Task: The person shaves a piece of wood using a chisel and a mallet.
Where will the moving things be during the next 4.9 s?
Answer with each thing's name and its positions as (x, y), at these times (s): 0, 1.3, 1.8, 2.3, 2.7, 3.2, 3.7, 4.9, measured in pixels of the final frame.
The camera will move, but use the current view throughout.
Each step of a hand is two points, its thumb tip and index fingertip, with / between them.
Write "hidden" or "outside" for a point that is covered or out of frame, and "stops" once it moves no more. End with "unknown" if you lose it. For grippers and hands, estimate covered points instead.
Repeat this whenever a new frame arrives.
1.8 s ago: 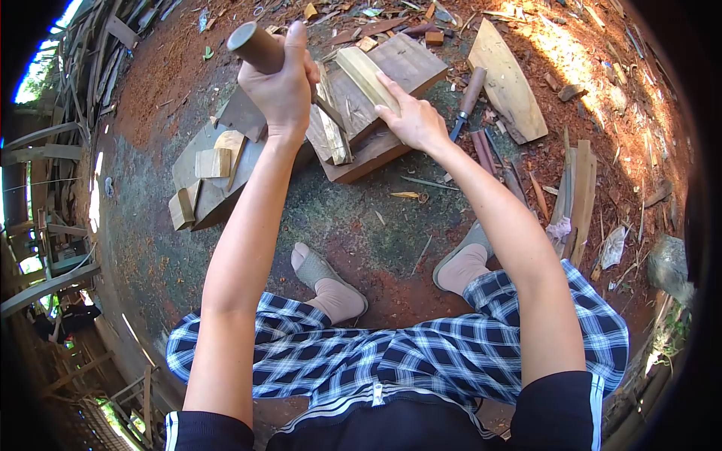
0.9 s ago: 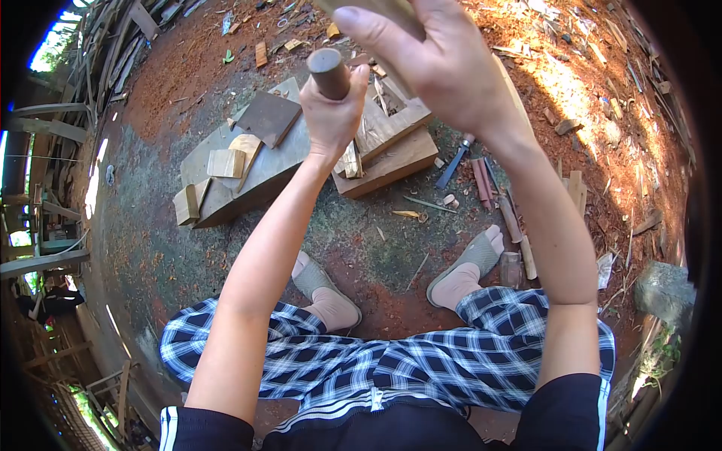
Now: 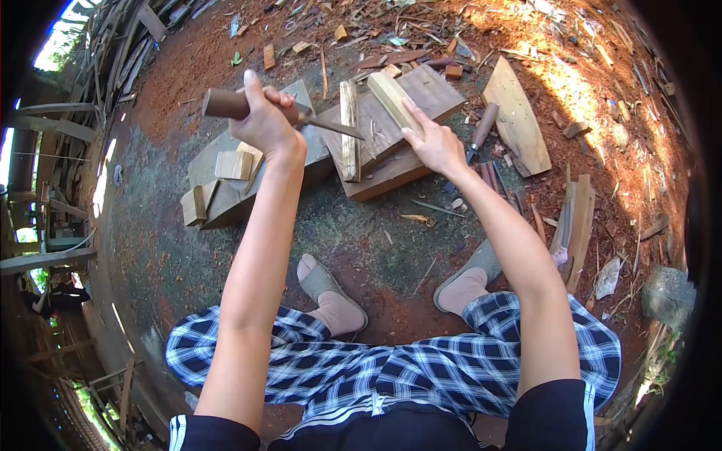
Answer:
wood-handled chisel: (282, 114) (277, 137) (306, 136) (326, 137) (333, 59) (343, 67) (335, 64) (301, 97)
pale wooden block mallet: (397, 105) (442, 101) (441, 100) (442, 99) (442, 100) (441, 100) (439, 79) (361, 56)
narrow rough wood strip: (350, 131) (298, 115) (335, 128) (353, 147) stops
left hand: (246, 74)/(255, 92) (289, 112)/(293, 116) (329, 127)/(325, 127) (353, 132)/(336, 132) (338, 6)/(329, 19) (364, 34)/(353, 47) (357, 41)/(349, 50) (284, 62)/(282, 74)
right hand: (404, 130)/(407, 100) (440, 112)/(457, 98) (437, 112)/(457, 96) (435, 114)/(458, 94) (434, 114)/(458, 94) (433, 114)/(458, 93) (429, 102)/(456, 72) (368, 83)/(365, 48)

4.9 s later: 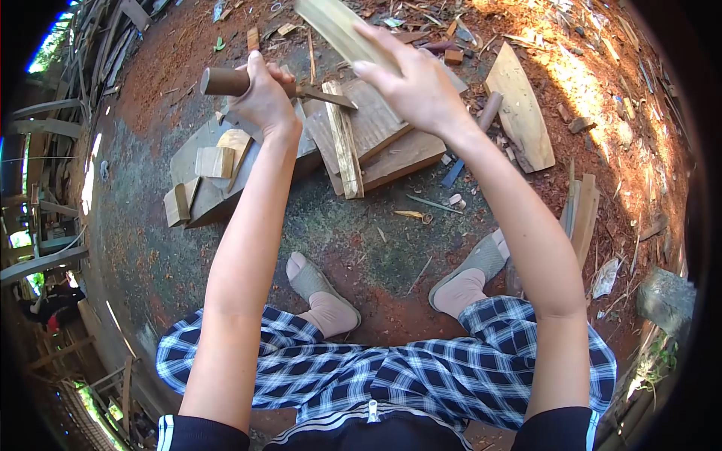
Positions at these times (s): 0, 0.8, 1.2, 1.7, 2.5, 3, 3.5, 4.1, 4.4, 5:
wood-handled chisel: (282, 88) (320, 68) (316, 75) (320, 92) (278, 94) (309, 112) (315, 124) (305, 108) (308, 34) (308, 52)
pale wooden block mallet: (352, 39) (384, 91) (383, 91) (281, 32) (381, 82) (391, 101) (434, 86) stops
left hand: (261, 49)/(259, 63) (343, 23)/(332, 38) (339, 33)/(327, 47) (340, 51)/(331, 61) (245, 50)/(251, 69) (340, 105)/(320, 89) (336, 122)/(318, 91) (339, 102)/(321, 90) outside (319, 13)/(308, 19)
right hand: (360, 72)/(356, 30) (391, 123)/(391, 91) (393, 123)/(393, 91) (303, 57)/(284, 12) (383, 101)/(390, 61) (395, 133)/(401, 95) (428, 106)/(450, 78) stops

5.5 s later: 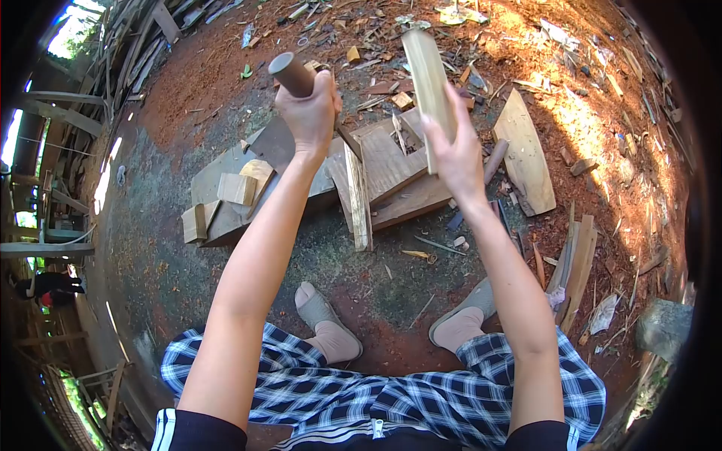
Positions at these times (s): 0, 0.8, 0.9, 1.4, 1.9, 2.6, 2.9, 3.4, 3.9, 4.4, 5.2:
wood-handled chisel: (319, 105) (322, 104) (325, 120) (339, 137) (301, 134) (324, 94) (328, 92) (317, 93) (317, 94) (319, 117) (319, 108)
pale wooden block mallet: (431, 96) (264, 34) (255, 68) (275, 61) (399, 128) (406, 147) stops
left hand: (327, 72)/(318, 78) (340, 87)/(334, 84) (343, 85)/(334, 85) (352, 90)/(343, 88) (279, 98)/(282, 111) (328, 49)/(319, 60) (338, 51)/(330, 63) (315, 43)/(309, 58) (316, 47)/(310, 61) (325, 67)/(317, 82) (318, 58)/(318, 74)
right hand: (424, 119)/(445, 84) (258, 72)/(244, 15) (271, 96)/(255, 47) (315, 112)/(288, 65) (399, 146)/(407, 110) (410, 176)/(415, 141) stops

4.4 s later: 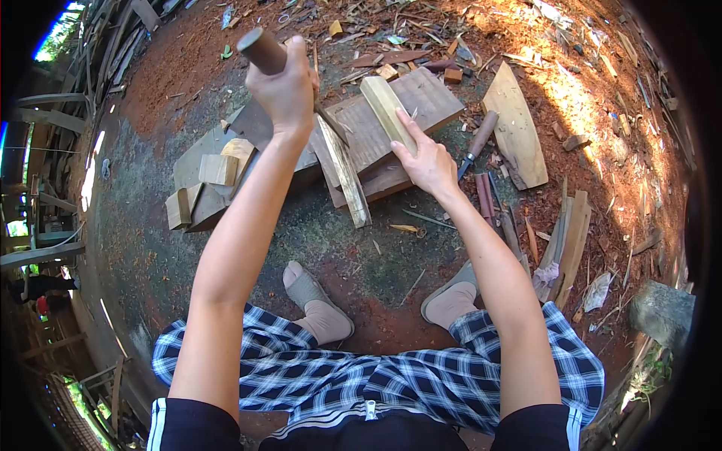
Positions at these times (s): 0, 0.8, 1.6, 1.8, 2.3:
wood-handled chisel: (297, 88) (297, 80) (287, 82) (269, 107) (258, 106)
pale wooden block mallet: (390, 117) (391, 117) (268, 26) (349, 63) (388, 120)
left hand: (301, 36)/(294, 52) (295, 29)/(295, 44) (291, 44)/(282, 48) (234, 68)/(245, 82) (274, 74)/(269, 83)
right hand: (396, 147)/(402, 112) (394, 132)/(402, 99) (293, 61)/(280, 16) (357, 96)/(360, 49) (395, 151)/(409, 113)

